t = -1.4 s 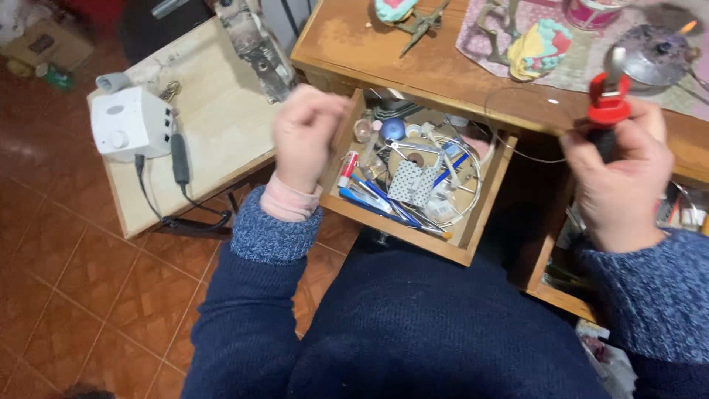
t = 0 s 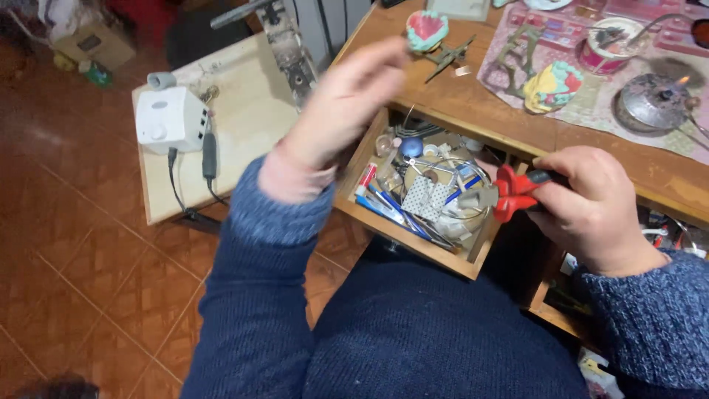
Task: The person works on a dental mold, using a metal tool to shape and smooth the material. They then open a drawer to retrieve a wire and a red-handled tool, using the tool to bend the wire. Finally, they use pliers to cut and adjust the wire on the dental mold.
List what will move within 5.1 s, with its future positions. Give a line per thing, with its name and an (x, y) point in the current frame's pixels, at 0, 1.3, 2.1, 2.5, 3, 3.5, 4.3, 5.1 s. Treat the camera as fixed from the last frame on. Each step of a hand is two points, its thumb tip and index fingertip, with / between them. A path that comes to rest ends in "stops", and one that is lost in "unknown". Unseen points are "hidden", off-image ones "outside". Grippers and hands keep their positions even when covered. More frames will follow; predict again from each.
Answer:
red-handled wire cutters: (512, 194) (494, 186) (473, 199) (469, 199) (467, 198) stops
long curved steel wire: (427, 94) (422, 127) (388, 86) (395, 88) (394, 91) (395, 91) (399, 94) (390, 100)
left hand: (392, 77)/(403, 53) (421, 166)/(435, 137) (429, 195)/(454, 168) (428, 196)/(452, 169) stops
right hand: (526, 206)/(535, 190) (503, 226)/(482, 195) (488, 231)/(466, 207) (488, 229)/(467, 212) (489, 229)/(465, 207) (488, 228)/(466, 212) (486, 229)/(469, 214) (486, 228)/(476, 204)

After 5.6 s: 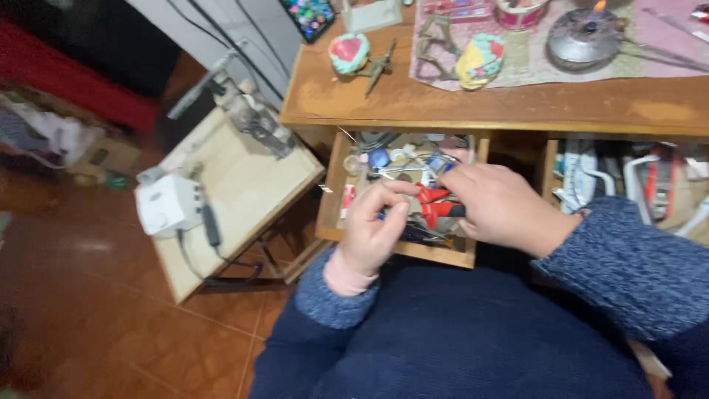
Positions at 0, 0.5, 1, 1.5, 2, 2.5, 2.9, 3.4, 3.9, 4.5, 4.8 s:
red-handled wire cutters: (435, 204) (450, 196) (657, 216) (690, 204) hidden hidden hidden hidden hidden hidden hidden
steel pliers: hidden hidden hidden hidden outside outside outside outside outside (525, 70) (532, 74)
wooden drawer with wire coils and pens: (401, 194) (401, 194) (401, 194) (401, 194) (407, 144) hidden hidden hidden hidden hidden hidden
wooden drawer with hand tools: (626, 188) (626, 188) (626, 188) (652, 219) (657, 158) (658, 139) stops
left hand: (404, 203)/(400, 209) (375, 198)/(374, 202) (423, 217)/(419, 213) (376, 266)/(374, 262) (407, 199)/(405, 196) (414, 159)/(413, 155) (406, 158)/(404, 152) (433, 139)/(430, 130) (472, 86)/(474, 77) (452, 67)/(461, 45) (462, 84)/(463, 64)
right hand: (457, 217)/(443, 186) (475, 206)/(467, 180) (663, 257)/(686, 218) (659, 298)/(708, 229) (658, 196)/outside outside outside outside (692, 49)/(679, 58) (484, 81)/(487, 78) (494, 81)/(498, 80)

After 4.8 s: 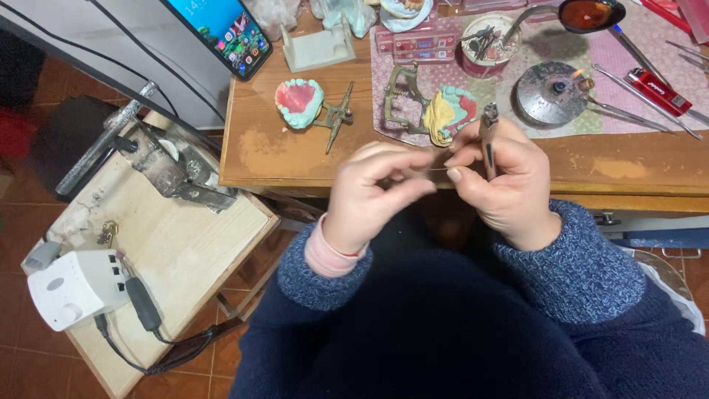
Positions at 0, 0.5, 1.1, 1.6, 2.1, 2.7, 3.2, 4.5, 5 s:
short wire piece: (436, 170) (430, 174) (433, 175) (443, 180) (463, 203) (469, 208) (465, 214) (455, 130) (450, 118)
steel pliers: (489, 139) (475, 156) (451, 187) (461, 190) (474, 205) (476, 209) (475, 217) (503, 145) (495, 148)
left hand: (419, 175)/(418, 153) (425, 175)/(416, 169) (426, 182)/(420, 174) (435, 189)/(434, 175) (454, 206)/(453, 198) (460, 212)/(459, 203) (456, 216)/(455, 213) (451, 130)/(444, 126) (450, 118)/(438, 119)
right hand: (454, 171)/(458, 167) (451, 185)/(448, 177) (452, 201)/(432, 182) (459, 195)/(439, 188) (475, 209)/(460, 213) (464, 200)/(461, 202) (466, 213)/(456, 220) (479, 169)/(481, 156) (476, 166)/(478, 153)

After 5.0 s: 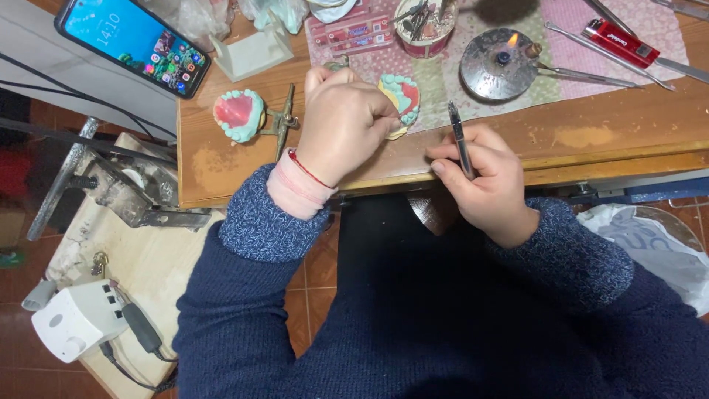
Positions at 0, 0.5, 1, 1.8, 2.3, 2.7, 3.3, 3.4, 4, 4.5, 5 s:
short wire piece: (400, 120) (399, 119) (400, 120) (418, 163) (417, 164) (422, 159) (422, 162) (424, 169) (422, 176) (414, 175) (408, 156)
steel pliers: (460, 140) (459, 142) (460, 137) (444, 178) (445, 178) (450, 175) (446, 180) (448, 186) (452, 188) (445, 185) (478, 159)
left hand: (399, 120)/(388, 123) (399, 120)/(384, 124) (398, 120)/(385, 122) (413, 167)/(408, 167) (412, 171)/(409, 170) (411, 170)/(410, 161) (414, 167)/(425, 150) (416, 174)/(425, 159) (417, 179)/(415, 165) (415, 179)/(406, 177) (400, 162)/(397, 161)
right hand: (435, 166)/(435, 153) (435, 166)/(434, 153) (438, 165)/(436, 151) (458, 212)/(422, 188) (461, 207)/(429, 186) (466, 198)/(440, 192) (463, 197)/(441, 197) (462, 204)/(446, 207) (461, 212)/(446, 216) (458, 200)/(441, 201) (486, 182)/(474, 165)

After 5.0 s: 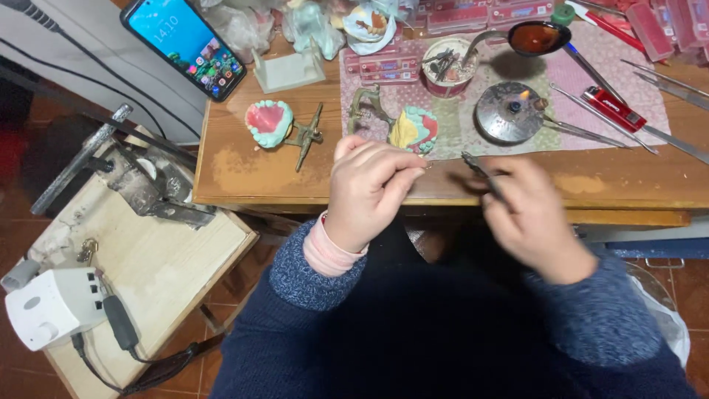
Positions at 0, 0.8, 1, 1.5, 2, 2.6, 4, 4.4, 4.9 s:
short wire piece: (428, 165) (435, 199) (423, 207) (419, 148) (418, 139) (418, 141) (420, 143) (419, 142) (414, 141)
steel pliers: (485, 178) (562, 168) stops
left hand: (420, 170)/(417, 169) (421, 195)/(422, 191) (418, 206)/(415, 200) (414, 144)/(408, 142) (415, 140)/(406, 140) (405, 154)/(411, 139) (412, 153)/(415, 145) (412, 153)/(414, 145) (412, 158)/(405, 147)
right hand: (489, 200)/(480, 184) (445, 211)/(448, 195) (429, 215)/(431, 206) (424, 154)/(425, 131) (422, 144)/(425, 132) (423, 147)/(429, 136) (427, 149)/(432, 135) (425, 148)/(430, 134) (421, 149)/(420, 143)

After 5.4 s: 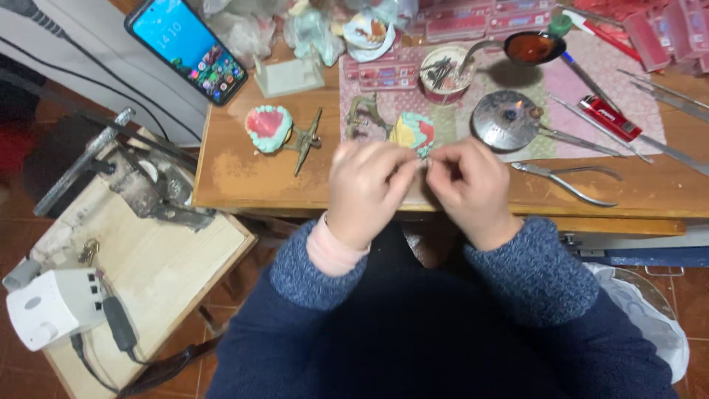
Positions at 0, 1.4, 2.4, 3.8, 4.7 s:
short wire piece: (425, 161) hidden (467, 217) (476, 206) (458, 202)
steel pliers: (561, 178) (583, 192) (475, 226) (489, 221) (472, 221)
left hand: (418, 169)/(412, 157) (450, 195)/(447, 203) (463, 218)/(464, 223) (471, 228)/(474, 207) (454, 206)/(455, 199)
right hand: (432, 160)/(440, 158) (557, 213)/(552, 225) (461, 227)/(451, 216) (477, 225)/(470, 217) (473, 232)/(461, 224)

